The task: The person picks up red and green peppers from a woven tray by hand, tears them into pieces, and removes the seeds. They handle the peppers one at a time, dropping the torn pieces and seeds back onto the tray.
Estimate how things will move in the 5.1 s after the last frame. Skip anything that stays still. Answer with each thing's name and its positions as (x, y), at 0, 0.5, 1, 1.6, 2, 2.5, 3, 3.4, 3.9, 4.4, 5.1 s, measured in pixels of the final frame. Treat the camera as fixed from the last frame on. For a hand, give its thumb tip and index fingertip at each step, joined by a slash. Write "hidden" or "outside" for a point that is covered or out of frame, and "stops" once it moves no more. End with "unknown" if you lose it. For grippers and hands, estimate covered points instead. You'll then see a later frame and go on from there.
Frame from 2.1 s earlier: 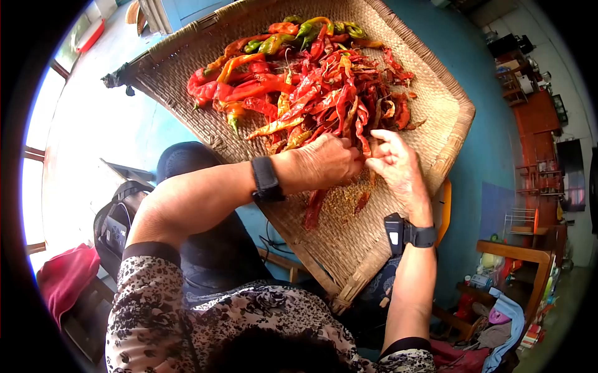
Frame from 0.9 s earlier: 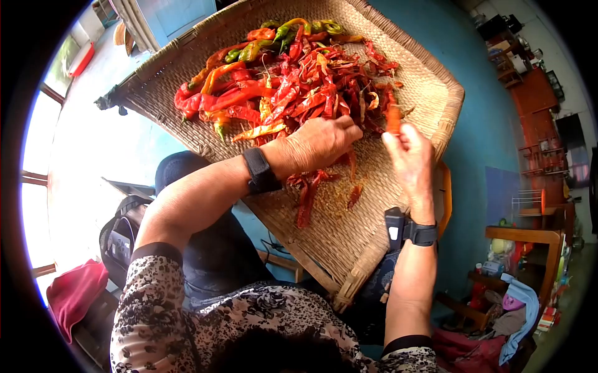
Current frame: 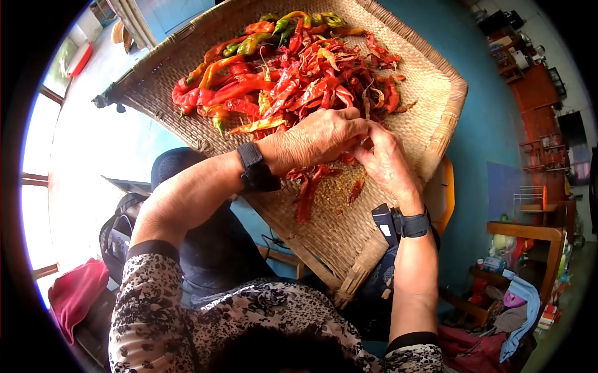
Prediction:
small red pepper with stem: (363, 140) (466, 141) hidden hidden hidden hidden hidden hidden hidden hidden hidden
orange-red pepper: hidden hidden (381, 134) (467, 173) hidden hidden hidden hidden hidden hidden hidden
long dried red pepper: (305, 201) (305, 201) (305, 201) (305, 201) (361, 157) (456, 133) hidden hidden hidden hidden hidden
small dark red pepper: hidden hidden hidden hidden (321, 181) (321, 181) (332, 180) (348, 149) hidden hidden hidden
left hand: (356, 144)/(359, 133) (327, 154)/(332, 147) (360, 143)/(359, 134) (308, 181)/(319, 180) (333, 163)/(332, 156) (329, 167)/(328, 159) (320, 172)/(319, 170) (345, 153)/(341, 149) (335, 156)/(337, 152) (350, 156)/(363, 151) (359, 130)/(368, 116)
right hand: (354, 142)/(355, 127) (465, 148)/(465, 146) (370, 137)/(373, 122) (478, 164)/(485, 161) (389, 143)/(392, 129) (470, 137)/(472, 134) (385, 143)/(388, 135) (360, 151)/(365, 150) (447, 146)/(452, 142) (361, 130)/(350, 130) (396, 149)/(405, 124)

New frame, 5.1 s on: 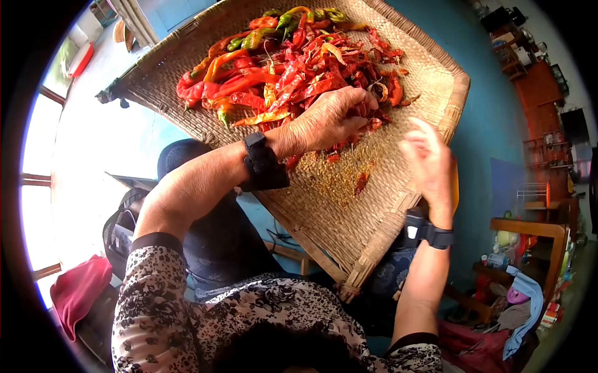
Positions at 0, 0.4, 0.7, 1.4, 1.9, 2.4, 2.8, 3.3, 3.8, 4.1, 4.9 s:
thin red pepper: hidden (396, 122) (454, 158) hidden hidden hidden hidden hidden hidden hidden hidden
long red pepper: hidden hidden hidden hidden hidden (382, 134) (457, 179) hidden hidden hidden hidden
left hand: (365, 121)/(373, 107) (354, 129)/(374, 111) (333, 135)/(353, 123) (362, 119)/(361, 118) (368, 126)/(362, 129) (342, 133)/(341, 131) (350, 145)/(353, 142) (347, 158)/(351, 152) (331, 139)/(336, 129) (331, 138)/(334, 129) (347, 123)/(351, 114)
right hand: (401, 140)/(410, 116) (411, 121)/(416, 119) (464, 158)/(470, 159) (354, 134)/(361, 114) (364, 146)/(374, 136) (377, 153)/(380, 147) (466, 174)/(480, 159) (404, 125)/(407, 105) (374, 81)/(378, 71) (361, 116)/(358, 106) (428, 124)/(428, 122)

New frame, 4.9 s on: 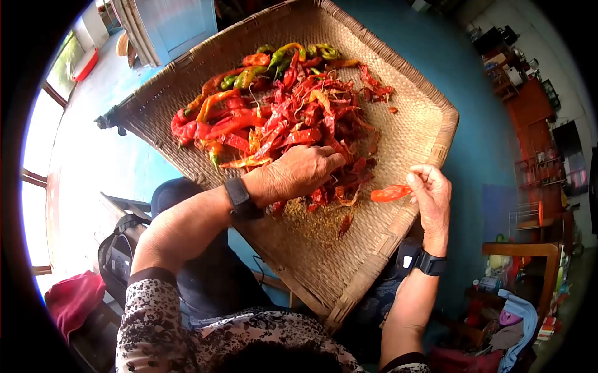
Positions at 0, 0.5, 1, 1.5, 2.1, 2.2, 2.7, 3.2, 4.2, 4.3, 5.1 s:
broad red pepper: (391, 193) (463, 191) hidden hidden hidden hidden hidden hidden hidden hidden hidden
curved orange pepper: hidden hidden hidden hidden hidden hidden (318, 140) (455, 174) hidden hidden hidden
small red pepper: hidden hidden hidden hidden hidden hidden hidden hidden (467, 177) (443, 192) hidden
left hand: (332, 172)/(335, 162) (335, 181)/(339, 173) (325, 139)/(333, 106) (333, 185)/(349, 168) (329, 176)/(337, 166) (331, 179)/(341, 168) (335, 191)/(344, 182) (335, 176)/(344, 170) (332, 187)/(327, 166) (329, 190)/(326, 170) (318, 167)/(312, 161)
right hand: (411, 170)/(411, 168) (481, 189)/(485, 187) (387, 162)/(393, 145) (357, 162)/(357, 152) (465, 173)/(470, 173) (449, 173)/(461, 168) (358, 173)/(353, 161) (462, 176)/(465, 170) (458, 178)/(464, 178) (454, 183)/(463, 180) (406, 165)/(406, 161)

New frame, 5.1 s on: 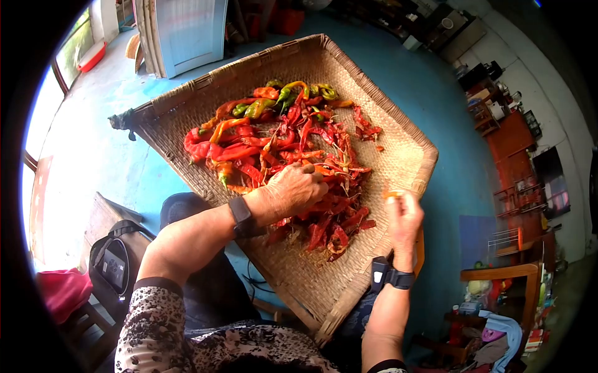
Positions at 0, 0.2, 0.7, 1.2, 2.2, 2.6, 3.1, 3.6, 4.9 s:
small orange pepper with stem: (392, 194) (447, 210) hidden hidden hidden hidden hidden hidden hidden
thin red pepper with stem: hidden hidden (342, 197) (450, 204) hidden hidden hidden hidden hidden
slender orange-red pepper: hidden hidden hidden (318, 170) (437, 206) hidden hidden hidden hidden
short red pepper with stem: hidden hidden hidden hidden hidden (347, 172) (426, 200) hidden hidden
left hand: (316, 195)/(312, 189) (322, 187)/(316, 181) (335, 202)/(330, 190) (320, 209)/(327, 196) (320, 196)/(320, 191) (342, 179)/(343, 178) (333, 195)/(337, 185) (333, 200)/(333, 193) (347, 188)/(354, 187)
right hand: (390, 196)/(390, 193) (442, 207)/(447, 205) (336, 202)/(340, 189) (448, 214)/(451, 212) (454, 206)/(453, 205) (393, 196)/(402, 181) (411, 194)/(412, 193) (353, 205)/(359, 189) (335, 203)/(337, 201)

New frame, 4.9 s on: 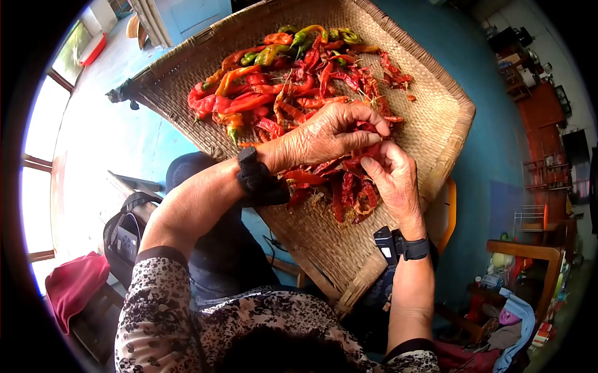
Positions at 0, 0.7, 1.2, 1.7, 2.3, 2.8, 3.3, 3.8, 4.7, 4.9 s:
flat red pepper: hidden (385, 147) (479, 164) hidden hidden hidden hidden hidden hidden hidden
long orange pepper: (338, 108) (338, 108) (338, 108) (338, 108) (338, 108) (338, 108) (355, 104) (421, 136) hidden hidden
red pepper: hidden hidden hidden hidden hidden hidden hidden hidden (377, 141) (449, 151)
left hand: (377, 137)/(385, 135) (374, 134)/(382, 134) (364, 170)/(375, 157) (352, 188)/(366, 189) (355, 221)/(359, 220) (354, 189)/(362, 184) (352, 123)/(348, 117) (345, 138)/(348, 127) (372, 135)/(376, 129) (360, 109)/(365, 106)
right hand: (362, 155)/(365, 153) (430, 159)/(434, 150) (472, 167)/(479, 160) (316, 191)/(328, 187) (326, 203)/(337, 200) (412, 152)/(396, 171) (386, 130)/(381, 136) (448, 140)/(448, 134) (378, 145)/(382, 141) (455, 148)/(449, 145)

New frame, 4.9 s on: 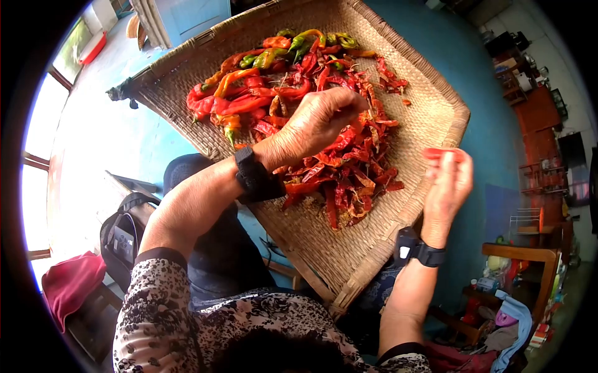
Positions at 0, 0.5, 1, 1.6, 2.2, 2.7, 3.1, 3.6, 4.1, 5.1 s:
orange-red pepper with stem: hidden (370, 149) (482, 167) hidden hidden hidden hidden hidden hidden hidden
slender red pepper: hidden hidden (355, 123) (371, 141) (481, 190) hidden hidden hidden hidden hidden
glossy red pepper: hidden hidden hidden hidden hidden (385, 141) (476, 177) hidden hidden hidden
small red pepper: hidden hidden hidden hidden hidden hidden hidden (375, 158) (454, 203) hidden
left hand: (356, 112)/(361, 109) (369, 130)/(377, 129) (334, 149)/(336, 134) (375, 127)/(380, 131) (335, 150)/(332, 136) (369, 151)/(369, 146) (351, 110)/(344, 118) (370, 166)/(362, 167) (283, 121)/(289, 112) (347, 137)/(345, 130)
right hand: (449, 150)/(443, 148) (388, 160)/(397, 143) (466, 162)/(466, 168) (364, 157)/(373, 139) (475, 183)/(478, 185) (379, 147)/(377, 140) (471, 171)/(472, 176) (367, 157)/(369, 147) (465, 183)/(471, 182) (381, 159)/(386, 146)

